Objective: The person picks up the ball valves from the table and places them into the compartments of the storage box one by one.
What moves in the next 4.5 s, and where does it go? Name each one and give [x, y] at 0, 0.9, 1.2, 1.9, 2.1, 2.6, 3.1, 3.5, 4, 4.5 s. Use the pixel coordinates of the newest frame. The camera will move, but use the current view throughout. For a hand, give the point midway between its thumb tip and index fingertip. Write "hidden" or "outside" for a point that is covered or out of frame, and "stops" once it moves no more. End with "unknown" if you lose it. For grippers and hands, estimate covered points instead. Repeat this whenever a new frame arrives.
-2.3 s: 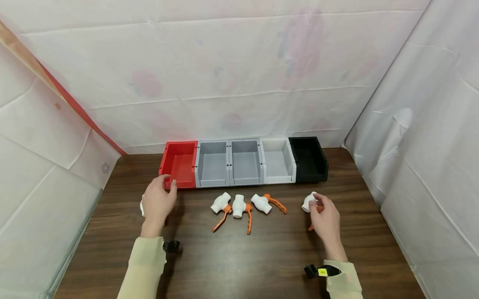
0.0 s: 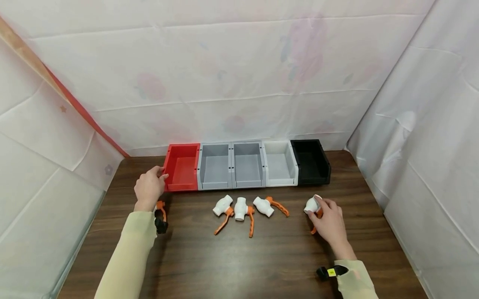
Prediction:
white ball valve with orange handle: [314, 207] [314, 206] [313, 206] [313, 207] [312, 207] [313, 202] [314, 194] [314, 187] [314, 175] [311, 165]
right hand: [308, 204] [304, 204] [302, 206] [302, 207] [302, 207] [302, 201] [305, 193] [305, 187] [304, 176] [301, 166]

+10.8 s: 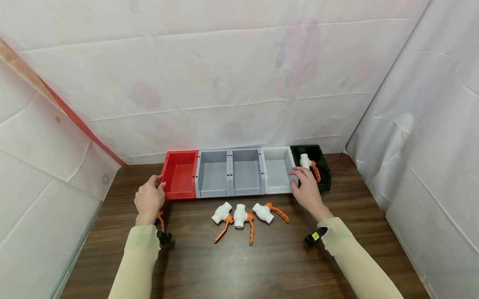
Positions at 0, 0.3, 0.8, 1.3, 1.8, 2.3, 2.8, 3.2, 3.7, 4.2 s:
right hand: [284, 177] [277, 186] [259, 207] [254, 213] [256, 217] [255, 218] [253, 217] stops

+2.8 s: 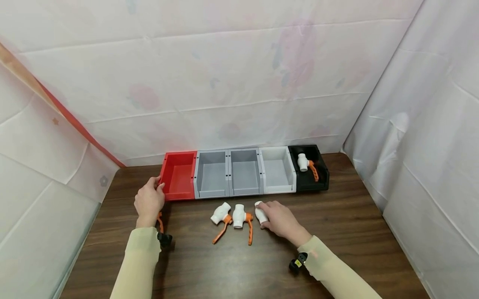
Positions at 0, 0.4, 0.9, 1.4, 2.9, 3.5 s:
white ball valve with orange handle: [263, 213] [262, 213] [262, 213] [262, 214] [275, 194] [278, 184]
right hand: [252, 217] [250, 218] [250, 218] [250, 218] [263, 197] [267, 186]

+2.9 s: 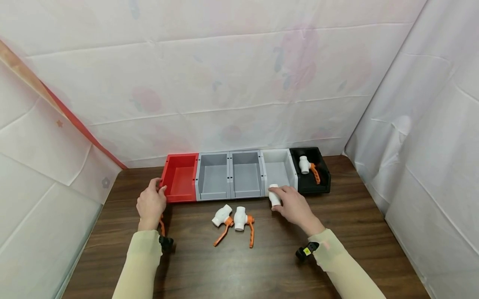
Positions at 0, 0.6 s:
white ball valve with orange handle: [276, 196] [280, 187]
right hand: [264, 199] [269, 188]

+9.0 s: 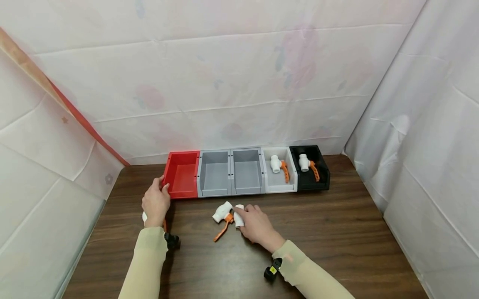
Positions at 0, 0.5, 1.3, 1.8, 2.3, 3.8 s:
white ball valve with orange handle: [241, 218] [242, 218] [246, 210] [245, 200] [244, 192] [239, 173]
right hand: [230, 219] [231, 219] [236, 210] [235, 200] [234, 194] [228, 173]

